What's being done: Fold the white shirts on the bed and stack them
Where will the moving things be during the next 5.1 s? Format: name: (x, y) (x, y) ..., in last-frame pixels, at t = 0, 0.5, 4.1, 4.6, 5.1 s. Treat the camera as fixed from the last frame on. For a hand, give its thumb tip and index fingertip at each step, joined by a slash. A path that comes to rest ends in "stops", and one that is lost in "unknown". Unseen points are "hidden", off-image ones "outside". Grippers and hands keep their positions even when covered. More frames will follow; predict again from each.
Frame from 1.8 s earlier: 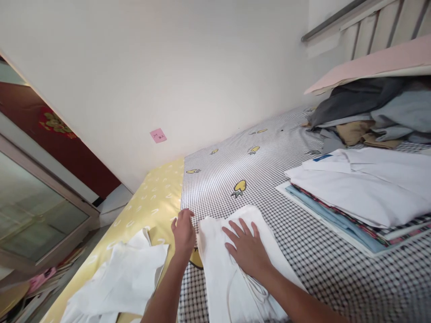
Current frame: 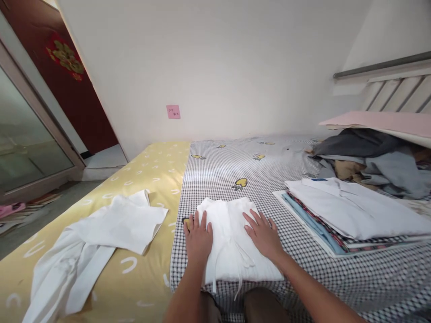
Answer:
white garment with drawstrings: (232, 240) (232, 240) (331, 192) (319, 195) (319, 195)
right hand: (248, 226)/(244, 214) (246, 224)/(243, 213) (356, 212)/(367, 208) (354, 214)/(361, 215) (279, 257)/(273, 251)

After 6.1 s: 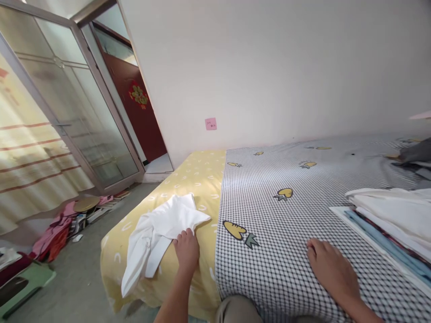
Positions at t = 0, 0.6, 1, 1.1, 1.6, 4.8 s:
white short-sleeved collared shirt: (162, 229) (167, 230) (168, 226) (168, 225) (169, 226) outside
left hand: (189, 237)/(190, 238) (191, 239)/(190, 242) (193, 236)/(191, 241) (193, 236)/(191, 241) (193, 236)/(191, 242) outside
right hand: (310, 247)/(309, 248) (312, 247)/(308, 240) (303, 242)/(310, 226) (301, 242)/(310, 225) (299, 243)/(309, 226) outside

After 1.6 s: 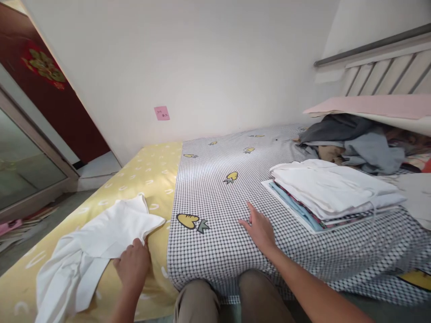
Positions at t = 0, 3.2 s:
white short-sleeved collared shirt: (100, 244) (217, 307)
left hand: (142, 243)/(140, 250) outside
right hand: (241, 218)/(247, 202) outside/(234, 316)

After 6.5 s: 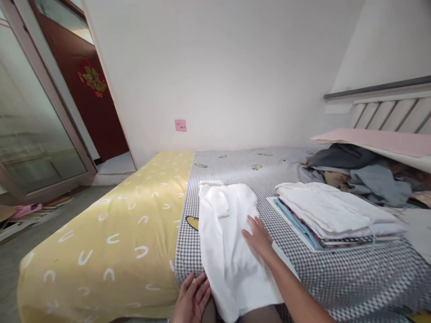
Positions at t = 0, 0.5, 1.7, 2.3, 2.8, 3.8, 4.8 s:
white short-sleeved collared shirt: (236, 247) (237, 251) (220, 237) stops
left hand: (197, 278)/(192, 274) (205, 273)/(199, 264) (169, 261)/(172, 255) (195, 223)/(193, 217) (188, 210)/(184, 205) (186, 239)/(183, 227) (184, 238)/(182, 227)
right hand: (245, 229)/(248, 217) (291, 268)/(294, 268) (282, 250)/(276, 245) (233, 227)/(227, 220) (232, 228)/(228, 219) (235, 227)/(231, 219) (240, 209)/(238, 202)

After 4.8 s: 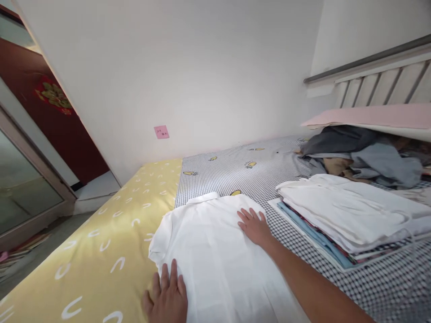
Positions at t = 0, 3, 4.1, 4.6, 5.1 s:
white short-sleeved collared shirt: (222, 260) hidden (225, 282) (236, 282) (241, 322)
right hand: (240, 221)/(236, 213) (217, 282)/(211, 260) (154, 277)/(154, 257) (198, 247)/(204, 231) outside

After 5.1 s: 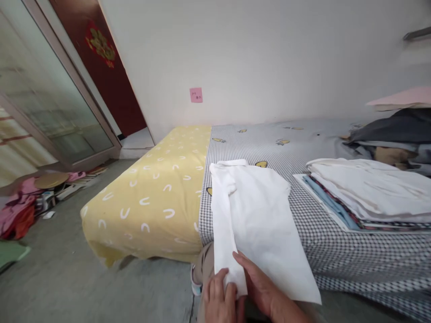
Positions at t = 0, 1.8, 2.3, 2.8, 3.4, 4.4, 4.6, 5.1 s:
white short-sleeved collared shirt: (256, 226) (257, 231) (259, 211) (259, 211) (251, 200) (250, 208) (247, 211) (247, 211)
right hand: (233, 249)/(223, 249) (237, 267)/(235, 261) (262, 208)/(256, 202) (253, 206)/(249, 198) (237, 179)/(235, 175) (235, 179)/(235, 170) (226, 189)/(223, 181) (244, 210)/(240, 199)

